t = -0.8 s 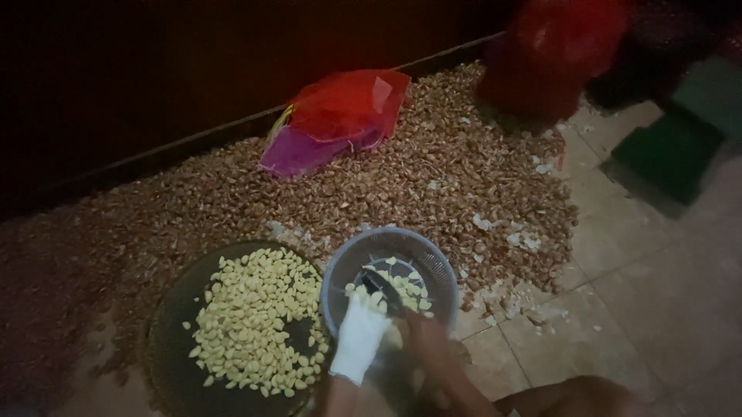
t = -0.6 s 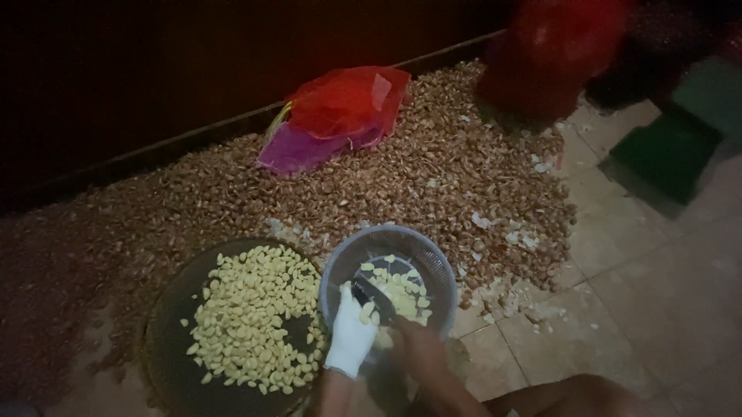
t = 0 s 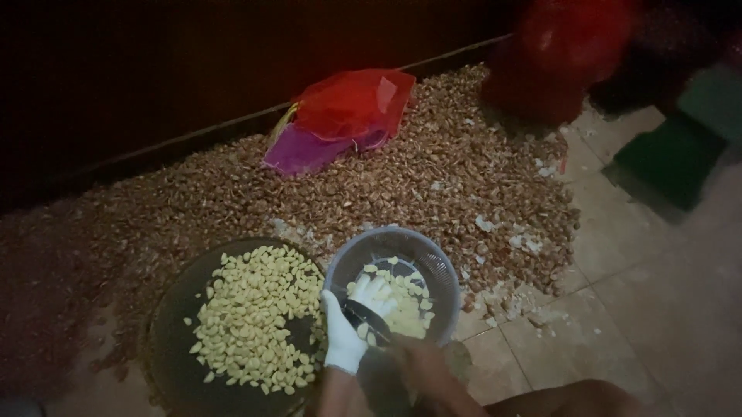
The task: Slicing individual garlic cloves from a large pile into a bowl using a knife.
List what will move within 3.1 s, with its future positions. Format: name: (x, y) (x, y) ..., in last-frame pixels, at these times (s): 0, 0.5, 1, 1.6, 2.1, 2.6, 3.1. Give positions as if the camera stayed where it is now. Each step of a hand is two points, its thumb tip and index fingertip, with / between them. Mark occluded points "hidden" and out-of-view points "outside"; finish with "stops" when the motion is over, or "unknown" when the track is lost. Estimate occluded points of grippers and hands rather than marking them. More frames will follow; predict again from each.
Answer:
black-bladed knife: (368, 320) (384, 300) (382, 296) (393, 285) (398, 289) (394, 285) (400, 283)
handful of peeled garlic cloves: (366, 332) (377, 310) (377, 313) hidden hidden hidden hidden
handful of peeled garlic cloves: hidden hidden hidden hidden hidden (291, 332) (375, 319)
left hand: (321, 291)/(371, 276) (374, 309)/(377, 292) (363, 292)/(378, 295) (377, 313)/(375, 307) (298, 340)/(296, 335) (302, 332)/(303, 330) (379, 329)/(386, 317)
right hand: (398, 355)/(390, 344) (397, 344)/(401, 328) (398, 337)/(402, 322) (413, 318)/(416, 300) (413, 319)/(421, 301) (407, 319)/(411, 312) (393, 324)/(398, 305)

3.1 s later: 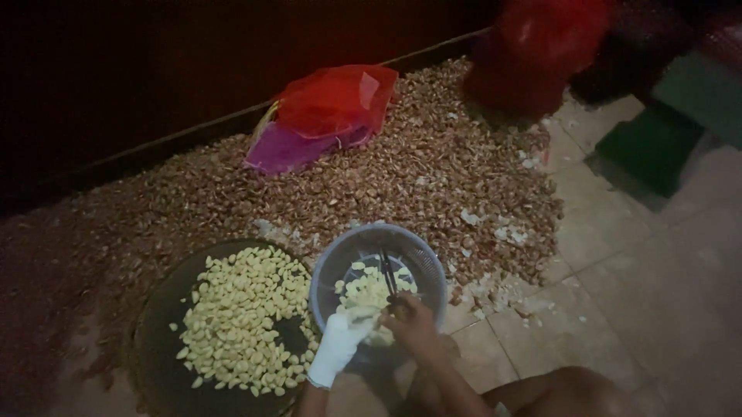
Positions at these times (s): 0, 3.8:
handful of peeled garlic cloves: (365, 316) (365, 294)
left hand: (370, 326)/(376, 313) (363, 301)/(369, 288)
right hand: (383, 320)/(389, 302) (402, 308)/(409, 293)

